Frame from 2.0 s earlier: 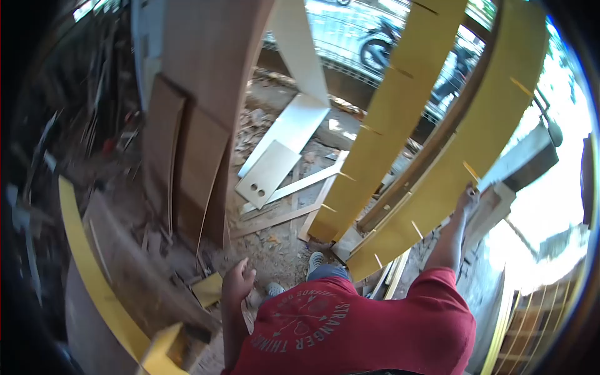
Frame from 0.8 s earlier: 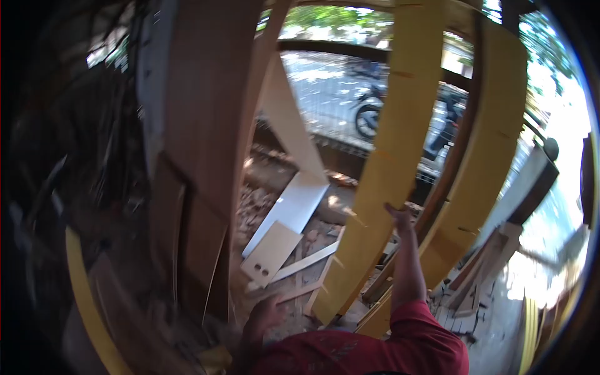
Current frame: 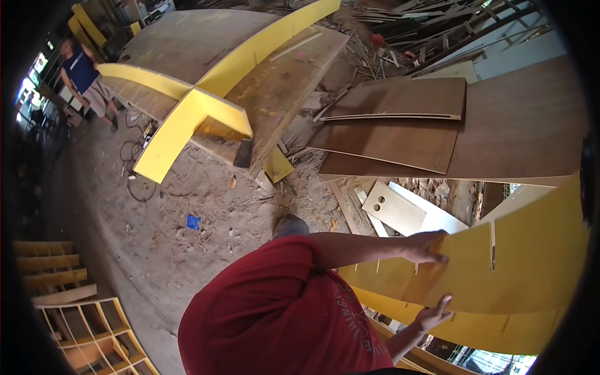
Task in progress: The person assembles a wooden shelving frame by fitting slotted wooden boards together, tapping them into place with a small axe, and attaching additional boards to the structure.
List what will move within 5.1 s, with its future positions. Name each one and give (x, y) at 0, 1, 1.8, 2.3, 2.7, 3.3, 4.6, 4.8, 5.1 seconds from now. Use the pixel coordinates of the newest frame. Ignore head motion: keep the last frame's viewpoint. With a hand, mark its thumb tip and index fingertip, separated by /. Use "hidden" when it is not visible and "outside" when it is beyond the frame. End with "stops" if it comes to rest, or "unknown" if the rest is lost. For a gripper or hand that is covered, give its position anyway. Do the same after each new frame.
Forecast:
yellow slotted board: (497, 277) outside (318, 310) (315, 245) (327, 198) (318, 174) (315, 152) (311, 139) (286, 115)
long yellow slotted crosspiece board: (220, 80) (220, 80) (220, 80) (220, 80) (220, 80) (220, 80) (232, 55) (229, 50) (233, 45)
left hand: (446, 263)/(449, 238) (290, 369)/(344, 305) outside/(303, 352) (294, 306)/(316, 277) (324, 250)/(337, 224) (318, 222)/(331, 218) (222, 53)/(217, 54) (220, 47)/(216, 49) (222, 43)/(220, 45)
right hand: (450, 297)/(454, 290) outside (254, 343)/(282, 321) (288, 324)/(314, 329) (316, 301)/(322, 304) (318, 293)/(320, 299) (316, 236)/(332, 238) (317, 220)/(332, 220) (298, 143)/(310, 151)

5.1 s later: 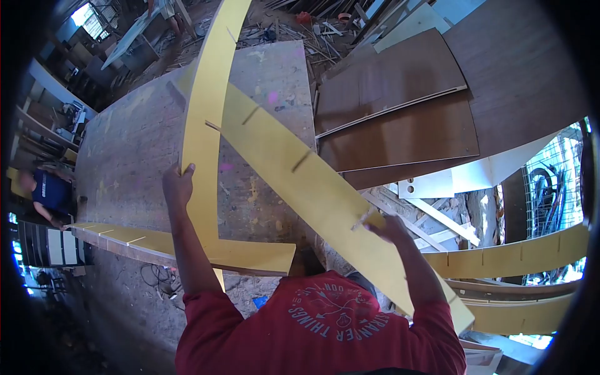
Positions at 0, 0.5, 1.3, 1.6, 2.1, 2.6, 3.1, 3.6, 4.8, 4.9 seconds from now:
yellow slotted board: (314, 187) (270, 178) (248, 168) (197, 157) (195, 159) (184, 156) (173, 162) (160, 166) (148, 157) (149, 157)
long yellow slotted crosspiece board: (201, 150) (217, 160) (218, 154) (218, 155) (220, 156) (220, 155) (212, 154) (201, 155) (203, 148) (203, 148)
yellow slotted board: (145, 244) (152, 247) (153, 246) (156, 245) (155, 247) (156, 248) (157, 250) (156, 253) (149, 251) (149, 250)
left hand: (191, 165)/(188, 167) (208, 177)/(203, 180) (207, 180)/(203, 181) (209, 178)/(205, 176) (206, 178)/(202, 177) (206, 180)/(202, 176) (198, 183)/(194, 183) (186, 187)/(184, 189) stops
right hand: (366, 229)/(375, 222) (338, 191)/(347, 172) (368, 196)/(380, 188) (322, 173)/(334, 163) (366, 177)/(376, 173) (310, 166)/(310, 154) (287, 164)/(286, 151) (274, 159)/(275, 143) (263, 148)/(266, 138) (263, 148)/(265, 138)

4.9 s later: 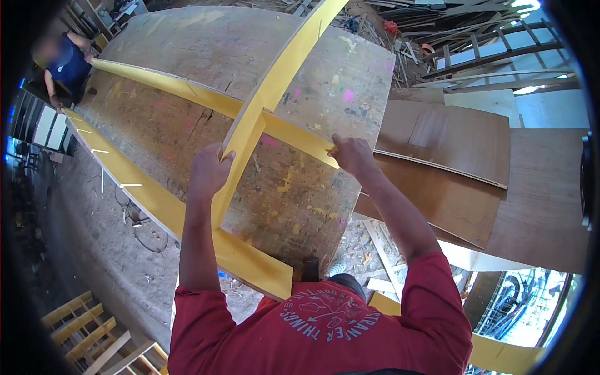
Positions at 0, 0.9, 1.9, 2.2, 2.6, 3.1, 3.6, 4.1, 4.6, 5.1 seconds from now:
yellow slotted board: (194, 93) (185, 92) (194, 91) (183, 87) stops
yellow slotted board: (497, 355) (497, 355) (497, 355) (497, 355) (497, 355) (497, 355) (497, 355) (497, 355) (497, 355) (513, 357)
long yellow slotted crosspiece board: (256, 111) (251, 118) (237, 152) (243, 123) stops
yellow slotted board: (141, 189) (142, 189) (150, 197) (150, 202) (137, 187) stops
left hand: (230, 154)/(225, 151) (260, 289)/(260, 280) (262, 286)/(273, 271) (266, 296)/(259, 279) (266, 284)/(264, 269) (279, 294)/(271, 273) (364, 331)/(374, 316) outside/(409, 369) (421, 372)/(426, 360) (451, 349)/(453, 340)
right hand: (330, 154)/(338, 145) (333, 158)/(334, 143) (336, 151)/(339, 131) (337, 189)/(351, 163) (290, 260)/(298, 236) (289, 310)/(292, 280) (367, 324)/(375, 313) outside/(417, 374) (467, 369)/(468, 369) (484, 366)/(483, 369)

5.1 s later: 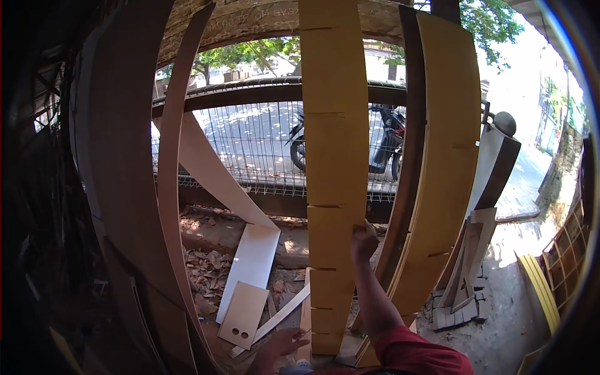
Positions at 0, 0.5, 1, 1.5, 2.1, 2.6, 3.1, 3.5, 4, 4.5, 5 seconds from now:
yellow slotted board: (336, 155) (335, 158) (342, 228) hidden hidden hidden outside outside outside outside outside
left hand: (309, 342)/(303, 331) (316, 232)/(312, 229) (302, 310)/(306, 312) outside unknown
right hand: (357, 225)/(364, 219) (353, 231)/(360, 227) (362, 310)/(359, 304) outside outside unknown

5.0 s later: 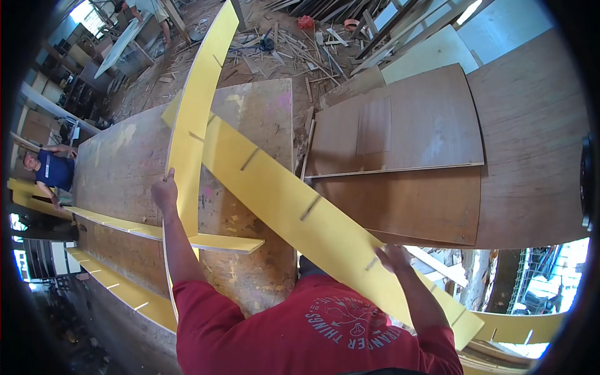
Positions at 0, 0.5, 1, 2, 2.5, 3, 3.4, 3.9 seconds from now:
yellow slotted board: (305, 216) (285, 210) (279, 204) (216, 170) (208, 163) (168, 143) (150, 147) (139, 152)
long yellow slotted crosspiece board: (184, 178) (185, 174) (186, 186) (187, 178) (188, 181) (187, 178) (182, 173) (171, 178)
left hand: (173, 170)/(169, 183) (172, 169)/(169, 182) (171, 171)/(168, 184) (169, 171)/(167, 186) (169, 170)/(168, 186) (167, 172)/(164, 188) (157, 173)/(157, 190) (146, 176)/(147, 193)
right hand: (375, 251)/(387, 250) (346, 214)/(355, 196) (391, 249)/(410, 229) (340, 202)/(352, 189) (340, 189)/(350, 186) (275, 148)/(291, 141) (238, 148)/(245, 132) (232, 152)/(236, 137)

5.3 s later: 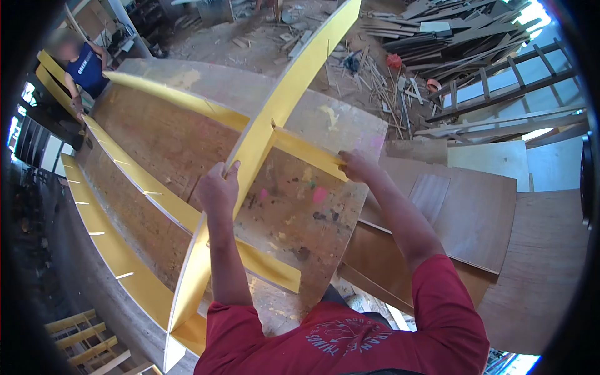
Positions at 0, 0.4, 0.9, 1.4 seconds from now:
right hand: (341, 167)/(341, 157) (340, 168)/(341, 158) (342, 170)/(342, 155) (287, 129)/(296, 104)

